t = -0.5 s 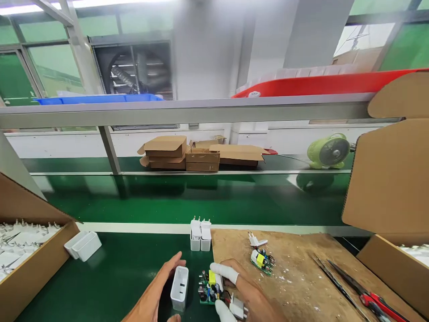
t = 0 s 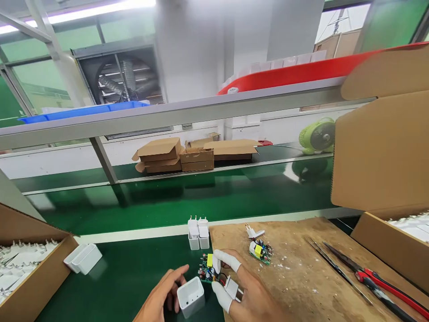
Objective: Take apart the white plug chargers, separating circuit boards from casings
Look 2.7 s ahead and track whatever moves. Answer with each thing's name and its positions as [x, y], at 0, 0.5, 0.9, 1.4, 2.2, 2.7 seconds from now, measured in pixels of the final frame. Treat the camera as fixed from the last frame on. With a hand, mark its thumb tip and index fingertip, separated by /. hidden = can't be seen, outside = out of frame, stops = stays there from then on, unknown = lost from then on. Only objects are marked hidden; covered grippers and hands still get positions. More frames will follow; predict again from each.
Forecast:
white charger casing: [191, 296] [188, 289] [183, 285] [183, 287] [184, 288] [192, 298]
circuit board with wired white plug cap: [211, 269] [207, 274] [198, 286] [199, 287] [199, 285] [202, 298]
left hand: outside/[186, 267] [192, 305]/[187, 269] [182, 294]/[181, 258] [181, 296]/[184, 260] [184, 298]/[183, 262] [193, 315]/[190, 267]
right hand: [220, 283]/[210, 253] [222, 295]/[212, 256] [219, 303]/[200, 264] [220, 299]/[202, 264] [222, 304]/[201, 260] [208, 310]/[200, 268]

